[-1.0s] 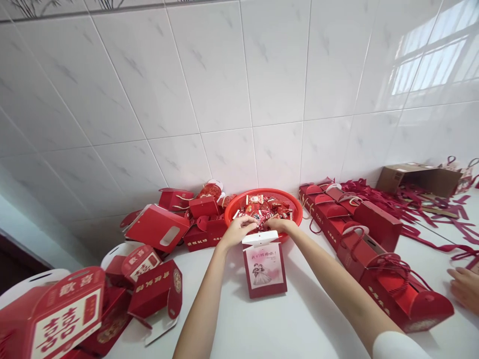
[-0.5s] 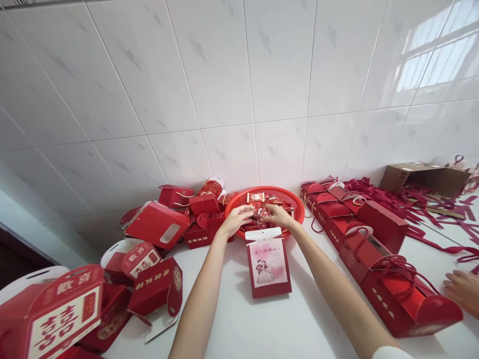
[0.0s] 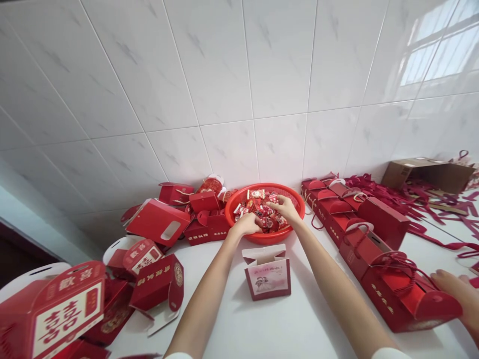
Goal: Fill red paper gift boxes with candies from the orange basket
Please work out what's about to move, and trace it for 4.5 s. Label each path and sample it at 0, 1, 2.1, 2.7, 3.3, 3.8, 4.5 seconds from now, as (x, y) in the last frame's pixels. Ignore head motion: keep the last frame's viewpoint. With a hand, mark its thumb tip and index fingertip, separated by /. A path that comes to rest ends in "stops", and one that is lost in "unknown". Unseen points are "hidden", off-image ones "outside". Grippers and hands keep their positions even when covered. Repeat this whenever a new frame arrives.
handful of red and white wrapped candies: hidden hidden (278, 205) (284, 199) stops
left hand: (260, 233)/(264, 230) (268, 238)/(266, 238) (263, 205)/(266, 204) (272, 223)/(277, 220) (270, 236)/(275, 232) (270, 216)/(273, 211) (259, 202)/(266, 198)
right hand: (265, 203)/(274, 204) (270, 203)/(273, 202) (272, 200)/(274, 200) (280, 195)/(282, 196) (280, 195)/(282, 196) (281, 194)/(282, 195) (278, 196)/(278, 197)

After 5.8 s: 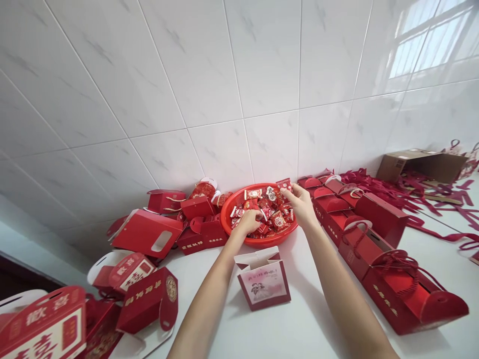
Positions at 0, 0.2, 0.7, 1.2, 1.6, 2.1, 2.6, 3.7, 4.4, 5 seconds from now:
red gift box with pink illustrated front: (263, 281) (263, 281) (263, 281) (263, 281) (263, 281) (263, 281) (263, 281) (256, 264) stops
handful of red and white wrapped candies: (281, 190) (282, 190) (280, 190) (286, 188) (285, 184) (280, 189) (261, 220) (255, 228) (256, 226) (254, 231)
left hand: (256, 225)/(265, 221) (263, 228)/(273, 227) (270, 230)/(272, 234) unknown
right hand: (279, 188)/(279, 189) (280, 188)/(280, 190) (279, 188)/(278, 190) (285, 185)/(285, 187) (285, 184)/(285, 188) (282, 187)/(277, 188) (265, 216)/(264, 220) (255, 224)/(267, 229) (255, 225)/(266, 231) (252, 234)/(255, 238)

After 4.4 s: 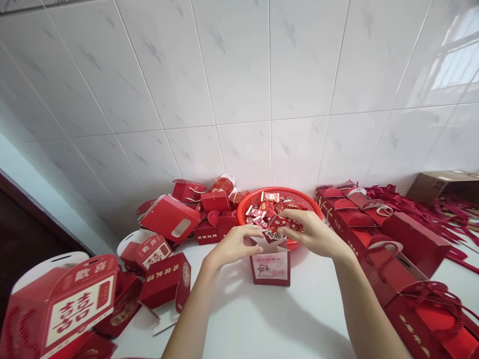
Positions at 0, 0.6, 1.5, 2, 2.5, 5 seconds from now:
red gift box with pink illustrated front: (271, 265) (271, 268) (272, 273) (272, 267) (274, 265) outside
handful of red and white wrapped candies: (278, 228) (275, 233) (273, 250) hidden hidden hidden
left hand: (262, 250)/(267, 241) (268, 256)/(270, 240) (267, 259)/(275, 239) (267, 251)/(273, 239) (266, 247)/(274, 233) (179, 352)/(172, 331)
right hand: (278, 227)/(289, 235) (274, 236)/(276, 241) (275, 256)/(272, 257) (276, 243)/(271, 237) (287, 248)/(277, 231) (316, 291)/(310, 290)

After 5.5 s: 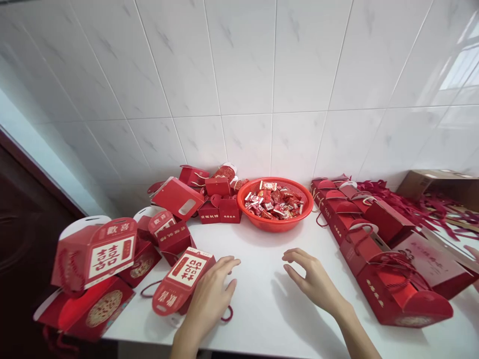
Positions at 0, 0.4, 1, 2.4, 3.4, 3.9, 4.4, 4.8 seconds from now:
red double-happiness gift box with cord handles: (185, 281) (193, 277) (259, 261) (269, 258) (270, 250) stops
left hand: (230, 278)/(243, 263) (195, 282)/(186, 255) (282, 269)/(287, 239) (262, 267)/(273, 238) (266, 208)/(271, 202) (270, 209)/(267, 200) (271, 209)/(273, 204) (264, 199)/(267, 199)
right hand: (286, 264)/(282, 263) (282, 269)/(276, 268) (275, 263)/(273, 246) (282, 265)/(279, 277) (291, 197)/(286, 194) (282, 199)/(282, 197) (281, 207)/(281, 199) (287, 197)/(286, 192)

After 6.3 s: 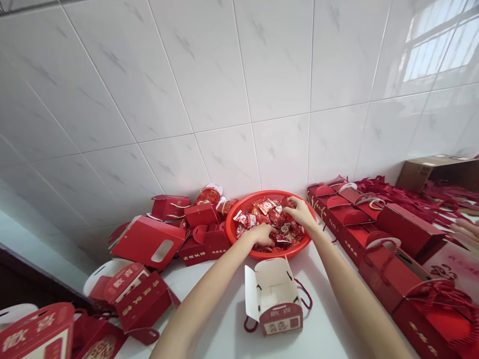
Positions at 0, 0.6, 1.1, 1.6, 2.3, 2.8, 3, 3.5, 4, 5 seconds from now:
left hand: (271, 246)/(277, 238) (270, 251)/(274, 245) (274, 227)/(276, 212) (274, 238)/(271, 237) (274, 233)/(281, 222) (275, 229)/(283, 227) (276, 220)/(280, 222) (275, 205)/(271, 203) (274, 203)/(272, 199) (260, 246)/(267, 236)

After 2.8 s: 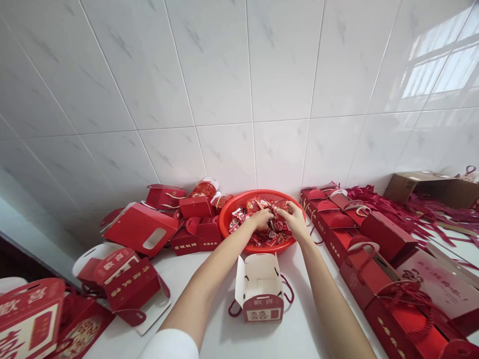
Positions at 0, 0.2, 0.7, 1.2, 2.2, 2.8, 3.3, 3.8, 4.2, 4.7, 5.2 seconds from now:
handful of red and pink wrapped candies: (279, 208) (279, 209) (279, 207) (275, 209) (278, 210) (277, 212) (276, 212) (277, 211) (273, 212) (262, 256) (260, 266)
left hand: (266, 227)/(274, 225) (268, 218)/(272, 220) (268, 204)/(265, 202) (267, 202)/(266, 198) (250, 242)/(258, 233) (253, 235)/(254, 233) (263, 221)/(255, 223) (264, 215)/(261, 216) (262, 208)/(264, 214) (250, 247)/(249, 251) (242, 272)/(250, 269)
right hand: (276, 208)/(281, 209) (276, 208)/(281, 209) (277, 206)/(276, 203) (278, 206)/(276, 203) (278, 206)/(278, 205) (277, 208)/(277, 206) (278, 207)/(276, 204) (278, 206)/(277, 203) (276, 210)/(275, 206) (267, 266)/(273, 265) (264, 274)/(259, 273)

